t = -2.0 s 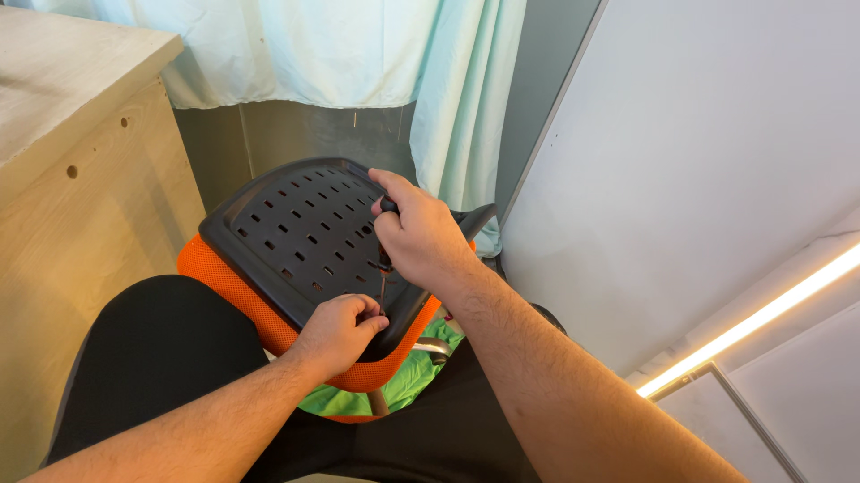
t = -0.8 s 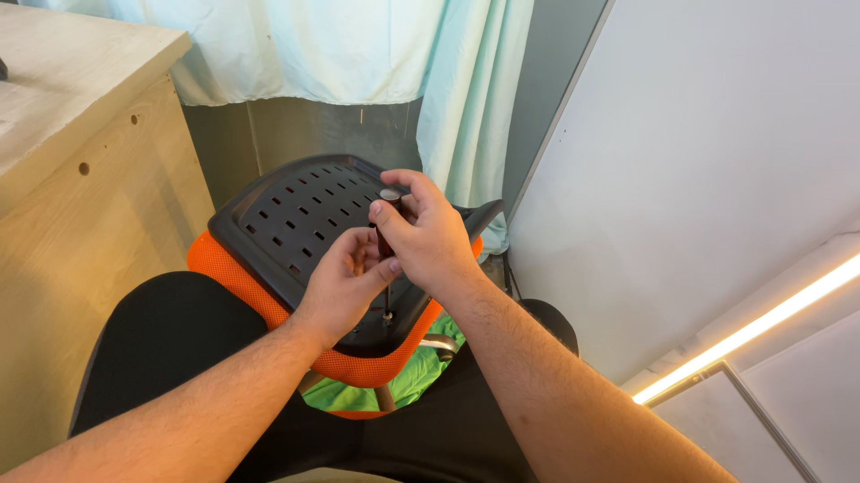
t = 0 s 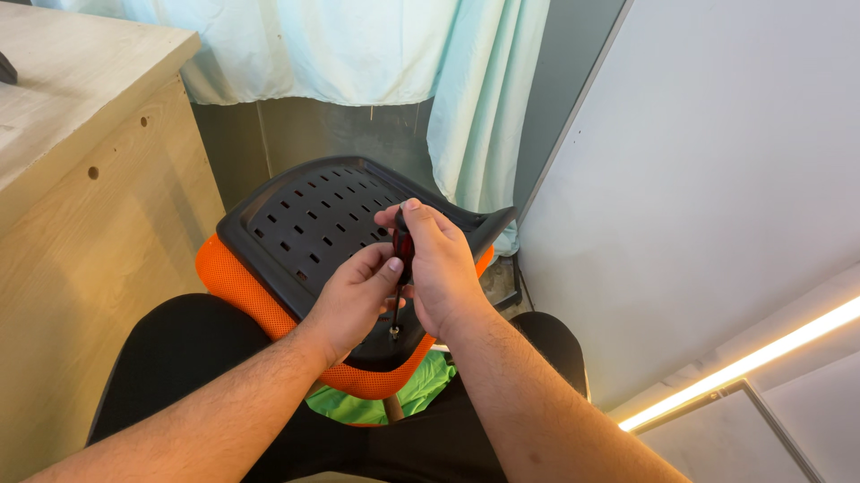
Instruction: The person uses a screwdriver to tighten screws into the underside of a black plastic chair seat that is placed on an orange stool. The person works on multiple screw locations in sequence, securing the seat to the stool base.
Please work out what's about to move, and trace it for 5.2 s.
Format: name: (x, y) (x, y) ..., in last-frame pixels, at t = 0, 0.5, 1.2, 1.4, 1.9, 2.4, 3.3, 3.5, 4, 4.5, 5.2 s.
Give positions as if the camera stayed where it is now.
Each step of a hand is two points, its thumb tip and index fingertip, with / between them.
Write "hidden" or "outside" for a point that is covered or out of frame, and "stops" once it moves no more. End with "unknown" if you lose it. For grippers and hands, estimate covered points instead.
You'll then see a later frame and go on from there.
left hand: (399, 257)/(415, 255) (400, 261)/(410, 265) (404, 267)/(403, 268) (399, 266)/(406, 264) (404, 262)/(412, 268) (397, 262)/(405, 259) (408, 263)/(414, 261) (402, 260)/(419, 257) (409, 264)/(424, 259) (408, 263)/(422, 258) (404, 266)/(419, 265)
right hand: (416, 202)/(389, 220) (418, 210)/(396, 209) (395, 210)/(391, 209) (402, 202)/(380, 198) (405, 209)/(389, 202) (408, 211)/(395, 196) (397, 216)/(396, 188) (416, 208)/(406, 191) (435, 209)/(410, 203) (422, 210)/(414, 203) (416, 214)/(397, 213)

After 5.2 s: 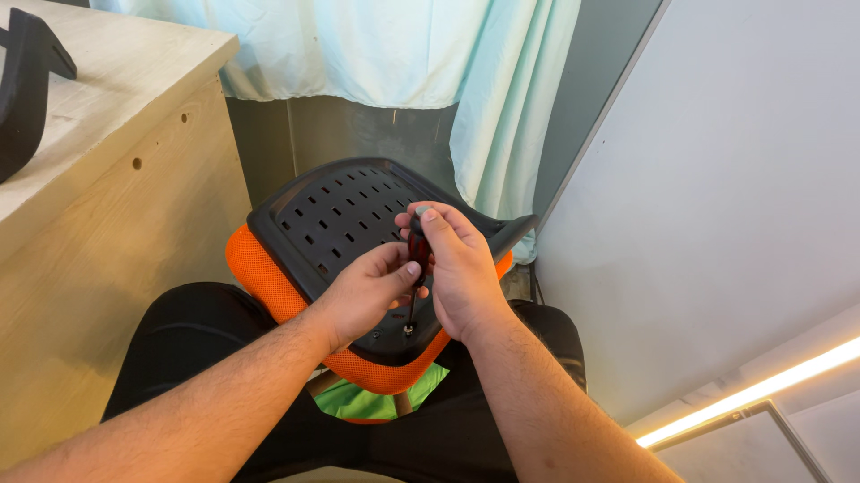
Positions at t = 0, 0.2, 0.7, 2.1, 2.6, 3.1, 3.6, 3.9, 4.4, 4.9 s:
left hand: (417, 264)/(432, 264) (419, 263)/(432, 267) (416, 259)/(432, 263) (418, 267)/(429, 265) (422, 275)/(427, 264) (422, 280)/(430, 266) (412, 273)/(430, 272) (405, 276)/(426, 276) (404, 281)/(416, 271) (411, 281)/(419, 273)

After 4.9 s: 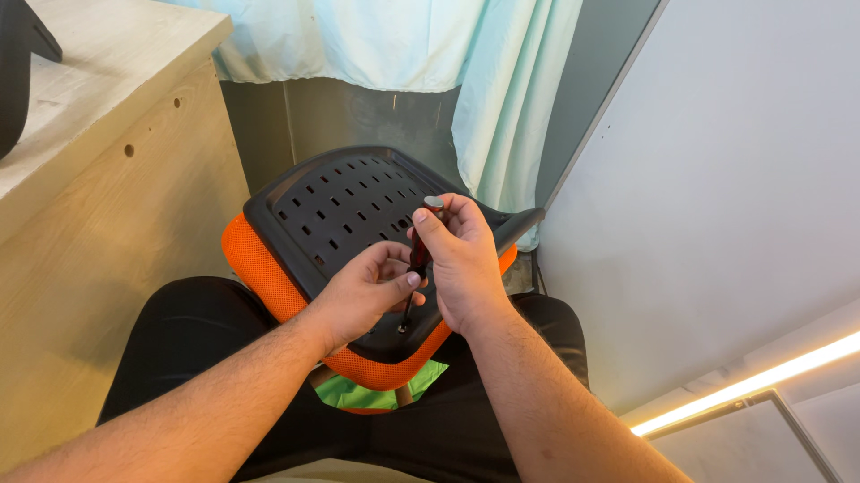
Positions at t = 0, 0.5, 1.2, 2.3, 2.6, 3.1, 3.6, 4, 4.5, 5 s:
red and black screwdriver: (419, 255) (417, 252) (416, 263) (414, 246) (415, 252) (418, 247) (434, 243) (435, 247) (442, 253) (416, 261)
black perforated plastic chair seat: (360, 231) (360, 231) (360, 231) (360, 231) (360, 231) (361, 233) (375, 222) (389, 212) (402, 214) (421, 223)
orange padded swivel stool: (292, 305) (292, 305) (292, 305) (292, 305) (292, 305) (302, 316) (395, 323) (400, 319) (393, 319) (399, 333)
left hand: (413, 273)/(420, 265) (405, 271)/(427, 265) (409, 270)/(424, 268) (415, 277)/(422, 268) (419, 292)/(413, 279) (413, 338)/(398, 299) (359, 304)/(360, 264) (351, 283)/(363, 257) (306, 270)/(319, 227) (356, 269)/(356, 239)
right hand: (421, 205)/(427, 198) (432, 209)/(414, 204) (414, 222)/(395, 212) (403, 255)/(405, 203) (408, 234)/(409, 195) (414, 228)/(428, 202) (432, 252)/(437, 218) (437, 259)/(442, 230) (450, 264)/(460, 243) (421, 278)/(433, 255)

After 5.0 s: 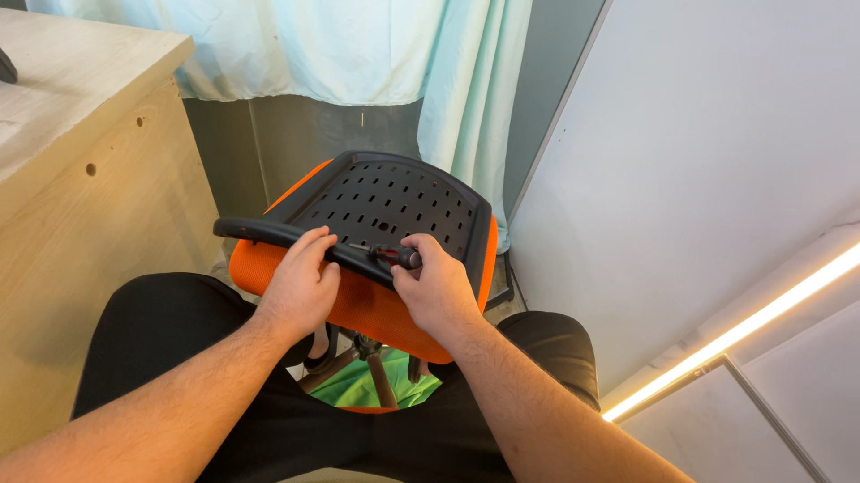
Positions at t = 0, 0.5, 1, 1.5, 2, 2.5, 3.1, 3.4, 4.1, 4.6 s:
red and black screwdriver: (390, 254) (376, 274) (350, 275) (349, 282) (379, 301) (415, 284) (413, 282) (411, 281) (401, 279) (397, 277)
black perforated plastic chair seat: (390, 215) (394, 235) (391, 241) stops
orange padded swivel stool: (370, 309) (363, 346) (377, 380) stops
left hand: (332, 265)/(331, 238) (367, 292)/(371, 266) (352, 282)/(352, 261) (357, 289)/(356, 269) (366, 317)/(374, 295) (363, 316)/(376, 312) (372, 326)/(383, 324) (375, 328)/(380, 326) (375, 319)/(387, 320) (379, 323)/(381, 318)
right hand: (394, 269)/(405, 248) (374, 293)/(373, 262) (388, 340)/(390, 334) (381, 345)/(377, 340) (368, 321)/(370, 289) (425, 266)/(440, 252) (424, 257)/(439, 240) (416, 256)/(433, 240) (404, 256)/(414, 232) (392, 253)/(396, 221)

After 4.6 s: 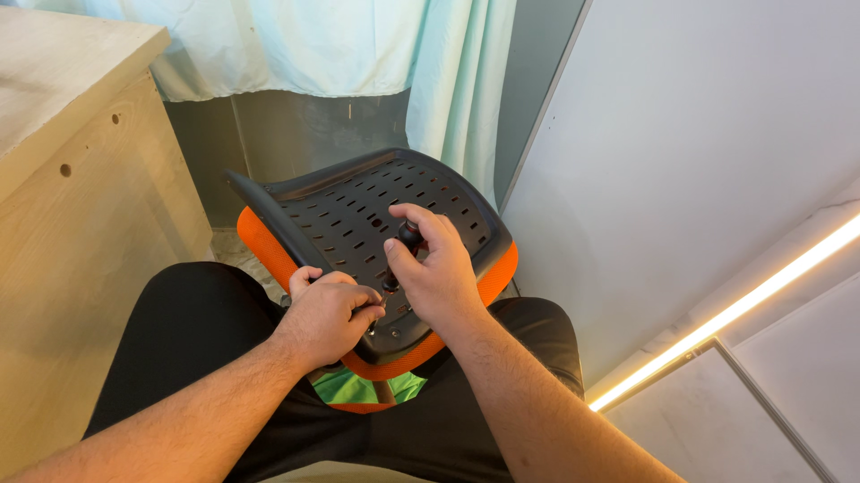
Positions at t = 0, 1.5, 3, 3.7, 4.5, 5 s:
left hand: (379, 314)/(380, 308) (395, 290)/(402, 277) (385, 290)/(400, 280) stops
right hand: (391, 243)/(394, 210) (429, 224)/(412, 207) (431, 229)/(412, 214) (426, 222)/(415, 205) (425, 225)/(416, 210) (427, 232)/(417, 210)

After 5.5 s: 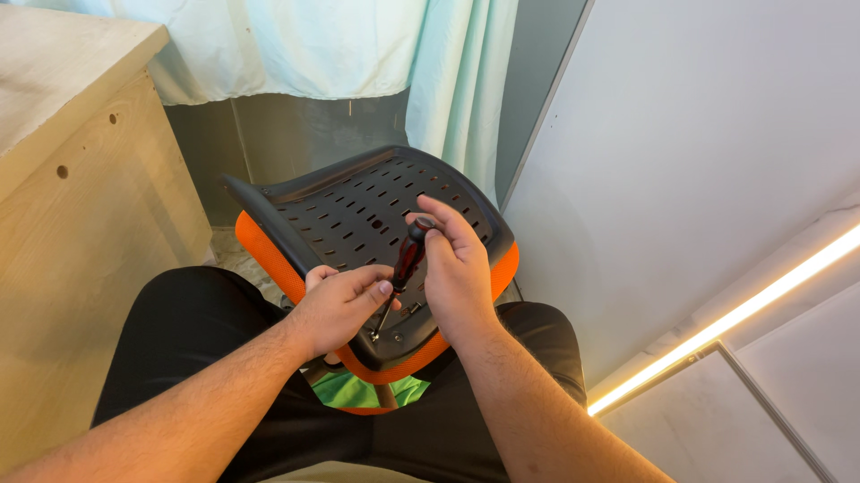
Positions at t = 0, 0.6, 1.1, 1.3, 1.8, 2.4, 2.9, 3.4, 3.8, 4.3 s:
left hand: (387, 286)/(397, 275) (367, 332)/(374, 334) (372, 339)/(360, 343) (376, 336)/(366, 333) (373, 340)/(374, 326) (377, 339)/(372, 328) (388, 294)/(399, 288) (388, 285)/(401, 281) stops
right hand: (432, 230)/(420, 204) (422, 233)/(404, 211) (402, 238)/(399, 210) (419, 235)/(404, 208) (401, 238)/(396, 214) (403, 239)/(398, 216) (419, 232)/(411, 209) (432, 231)/(416, 208) (416, 228)/(410, 211) (421, 225)/(408, 207)

